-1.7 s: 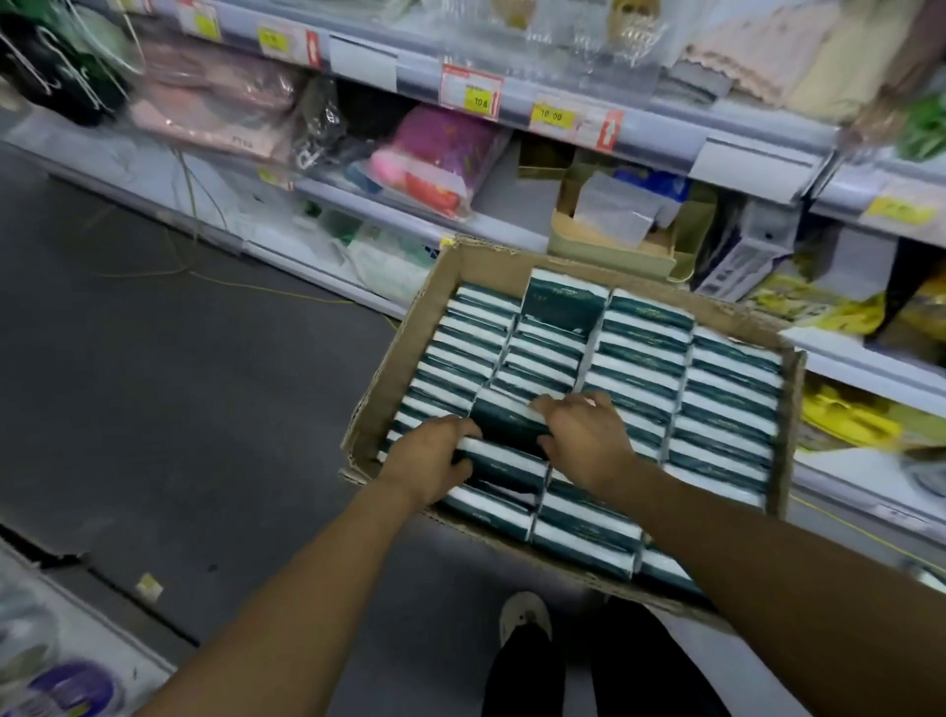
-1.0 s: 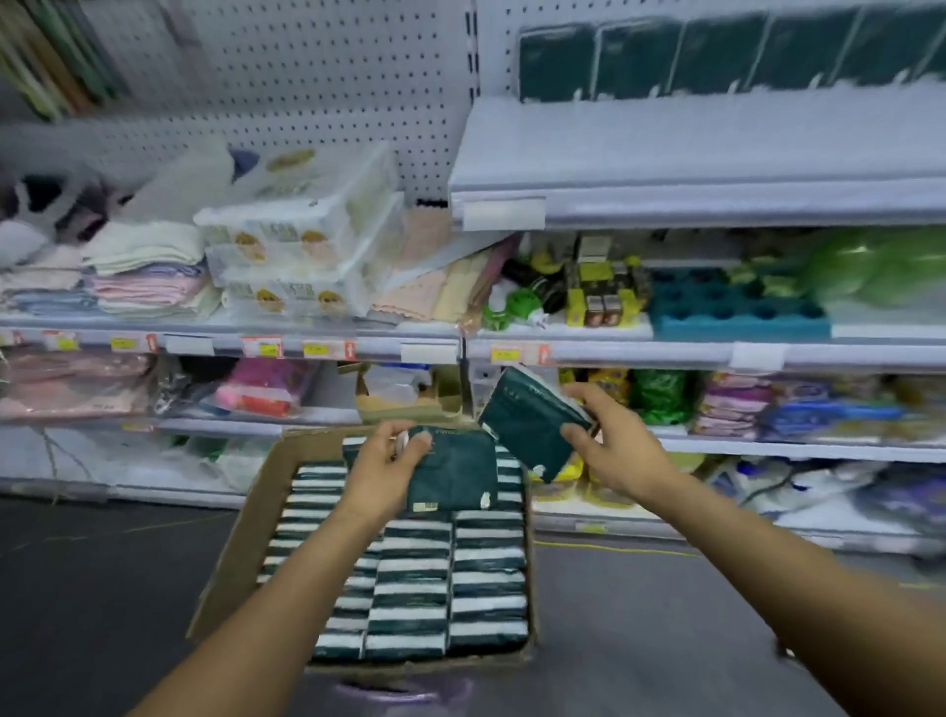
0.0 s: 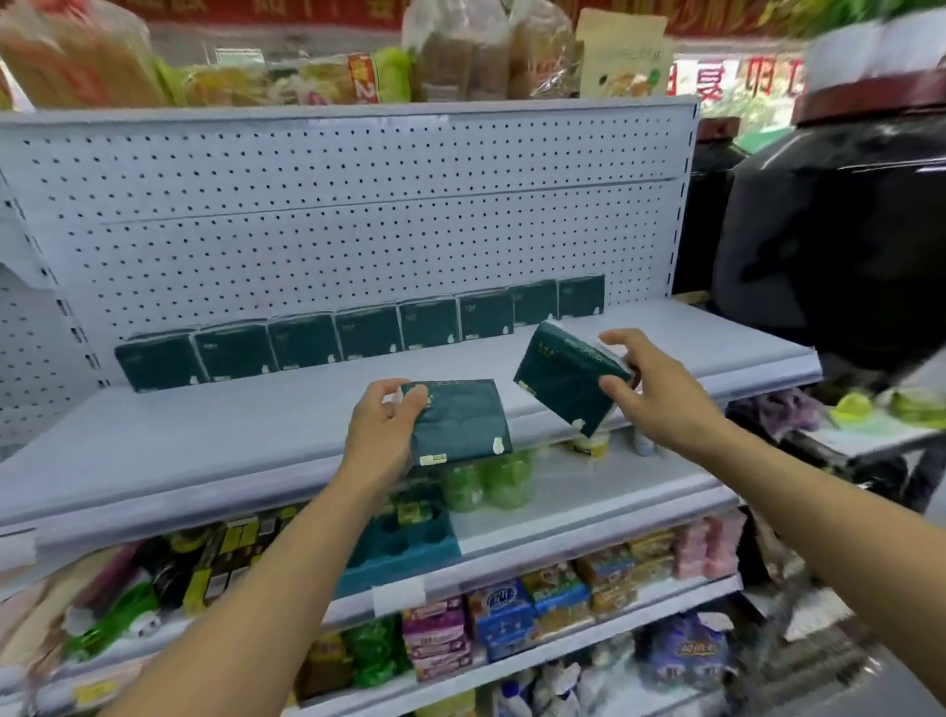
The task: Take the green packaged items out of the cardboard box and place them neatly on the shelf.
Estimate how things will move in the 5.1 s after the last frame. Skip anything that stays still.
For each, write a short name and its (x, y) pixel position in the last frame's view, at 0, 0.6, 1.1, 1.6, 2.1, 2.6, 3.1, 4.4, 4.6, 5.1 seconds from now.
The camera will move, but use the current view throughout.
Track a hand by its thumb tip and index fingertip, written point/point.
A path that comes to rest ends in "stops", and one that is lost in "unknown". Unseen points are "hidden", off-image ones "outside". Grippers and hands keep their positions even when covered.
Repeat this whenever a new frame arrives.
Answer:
green tissue pack: (569, 377) (560, 338) (541, 314) (534, 307) (541, 306) (541, 306) (541, 306) hidden hidden hidden
green tissue pack: (457, 421) (496, 338) (495, 327) (500, 324) (578, 319) (587, 301) (585, 297) hidden hidden hidden
left hand: (417, 382)/(414, 383) (470, 309)/(466, 313) (471, 300)/(465, 305) (477, 300)/(473, 303) (539, 294)/(527, 285) (519, 323)/(524, 291) (533, 307)/(529, 270) outside outside outside
right hand: (603, 375)/(602, 337) (573, 335)/(569, 309) (557, 309)/(550, 289) (545, 304)/(541, 279) (575, 327)/(566, 295) (588, 305)/(583, 277) (582, 300)/(578, 269) outside/(106, 700) outside outside

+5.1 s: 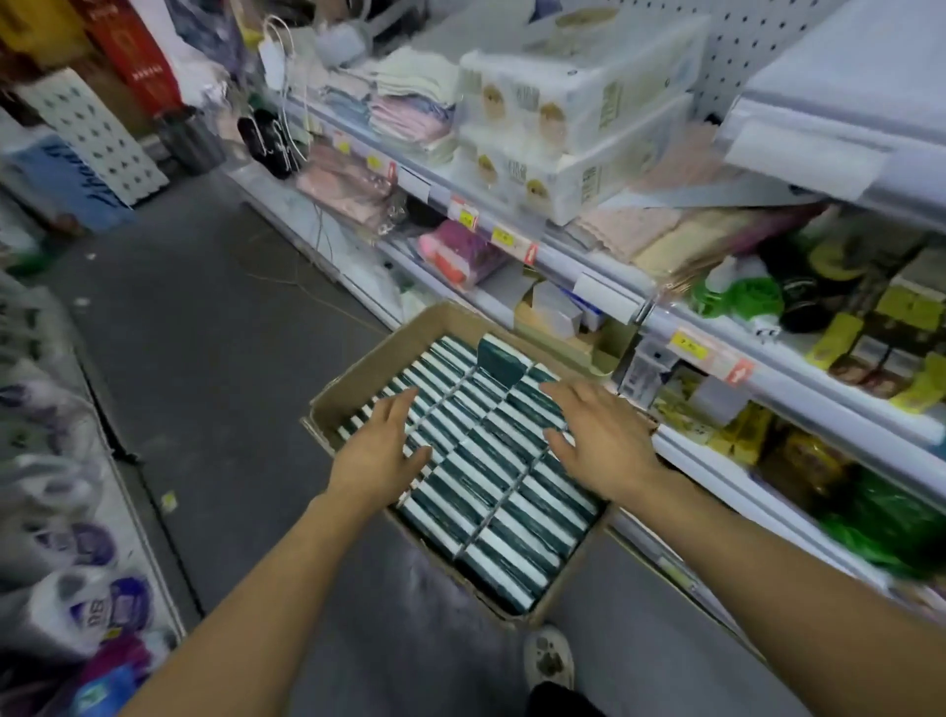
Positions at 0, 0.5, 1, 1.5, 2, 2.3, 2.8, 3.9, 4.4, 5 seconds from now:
green tissue pack: (503, 361) (503, 361) (494, 361) (471, 361) (515, 290) (658, 141) outside outside outside outside
green tissue pack: hidden (385, 474) (387, 477) (406, 436) (432, 310) (511, 215) outside outside outside outside
left hand: (430, 442)/(411, 384) (408, 419)/(404, 379) (367, 477)/(394, 461) (407, 431)/(408, 424) (439, 298)/(437, 291) (513, 176)/(512, 170) outside outside outside outside
right hand: (548, 427)/(545, 384) (502, 377)/(501, 351) (499, 372)/(515, 344) (475, 364)/(486, 354) (518, 289)/(538, 264) (667, 142)/(718, 106) outside outside outside outside

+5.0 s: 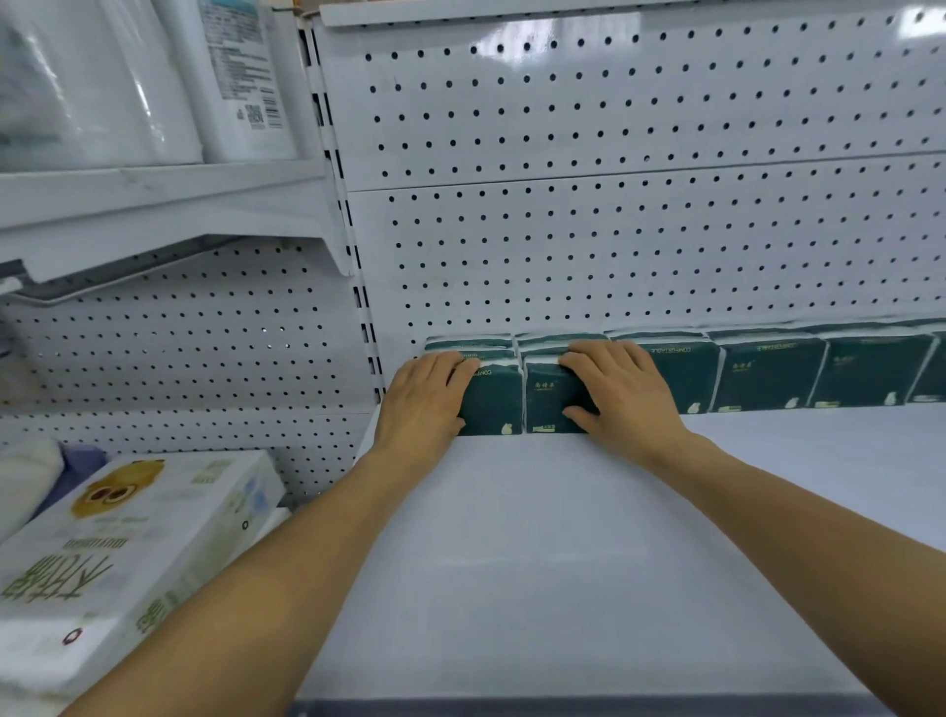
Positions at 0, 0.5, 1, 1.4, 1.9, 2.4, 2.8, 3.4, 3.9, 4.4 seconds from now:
left hand: (449, 437)/(463, 373) (448, 505)/(419, 406) outside outside outside outside outside outside outside (605, 652)/(633, 671)
right hand: (577, 416)/(571, 367) (517, 482)/(527, 406) outside outside outside outside outside outside outside outside

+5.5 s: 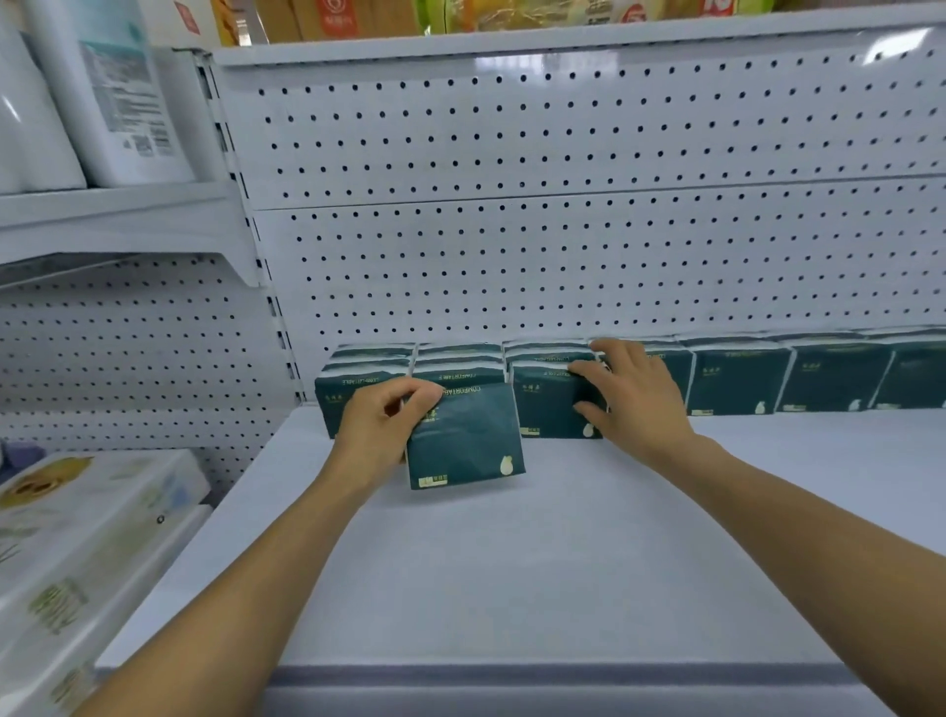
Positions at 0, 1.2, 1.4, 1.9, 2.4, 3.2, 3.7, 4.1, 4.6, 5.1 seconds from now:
green tissue pack: (463, 435) (645, 398) (645, 399) (651, 392) stops
left hand: (435, 385)/(447, 398) (527, 423)/(537, 370) (527, 422)/(537, 370) (568, 423)/(538, 350) outside outside outside outside outside outside
right hand: (583, 408)/(581, 368) (660, 409)/(657, 367) (661, 411)/(659, 368) (631, 430)/(655, 361) outside outside outside outside outside outside

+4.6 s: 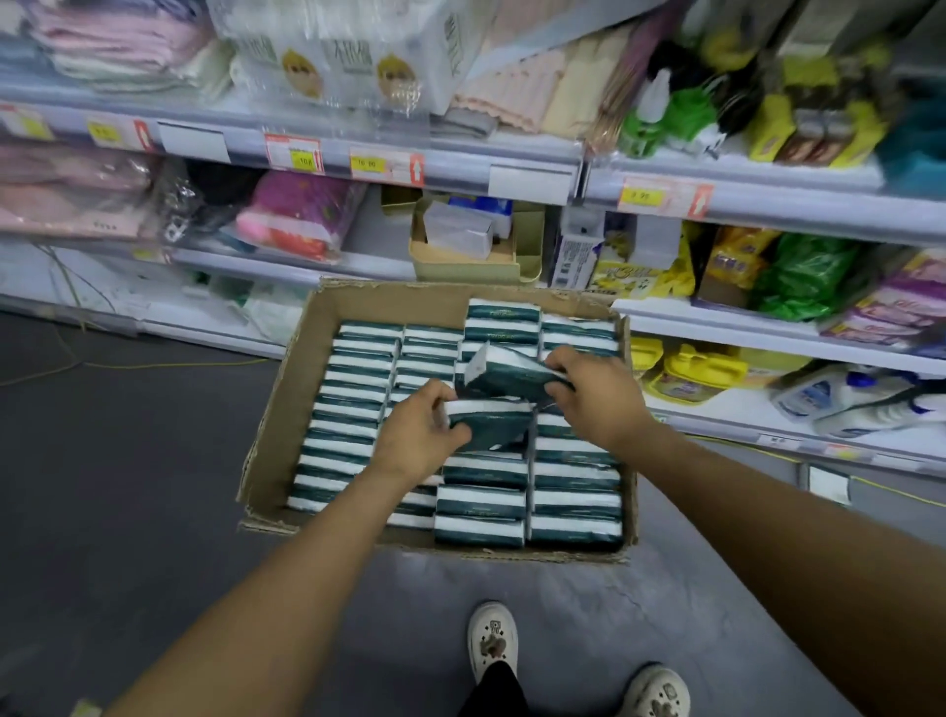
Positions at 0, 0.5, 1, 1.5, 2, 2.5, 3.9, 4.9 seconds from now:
green tissue pack: (514, 374) outside hidden hidden outside outside outside outside
green tissue pack: (486, 424) (809, 384) outside outside outside outside outside outside
left hand: (466, 425)/(455, 403) (811, 309)/(821, 267) outside outside outside outside outside outside
right hand: (549, 378)/(548, 364) outside unknown

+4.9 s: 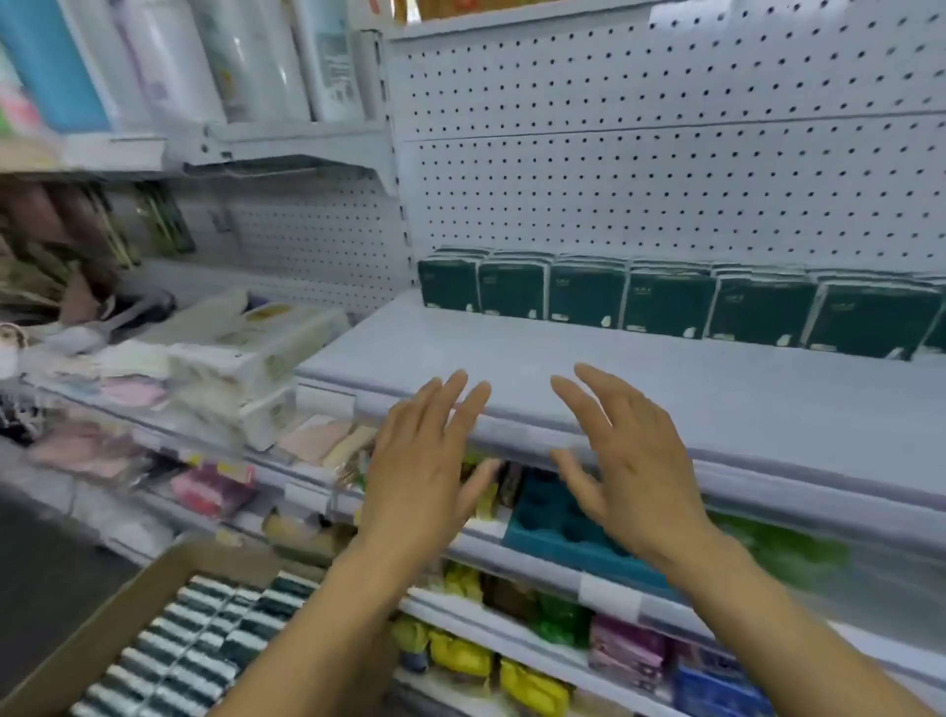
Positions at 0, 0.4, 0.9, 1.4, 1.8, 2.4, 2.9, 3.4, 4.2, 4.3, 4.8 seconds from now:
green tissue pack: hidden hidden (181, 662) (235, 652) (239, 661) (239, 669) (504, 668) outside outside outside outside
green tissue pack: hidden hidden outside outside outside (149, 711) (377, 639) (790, 513) (872, 346) (874, 344) (896, 343)
left hand: (495, 459)/(479, 387) (177, 661)/(163, 573) (114, 702)/(106, 642) outside/(189, 703) outside (129, 704)/(126, 691) (364, 597)/(360, 583) (758, 471)/(736, 451) (856, 318)/(844, 314) (861, 316)/(848, 313) (883, 317)/(874, 309)
right hand: (557, 449)/(562, 384) (268, 631)/(278, 561) (209, 655)/(218, 618) (245, 664)/(258, 636) (248, 666)/(265, 641) (253, 680)/(276, 639) (535, 663)/(561, 619) outside outside outside outside

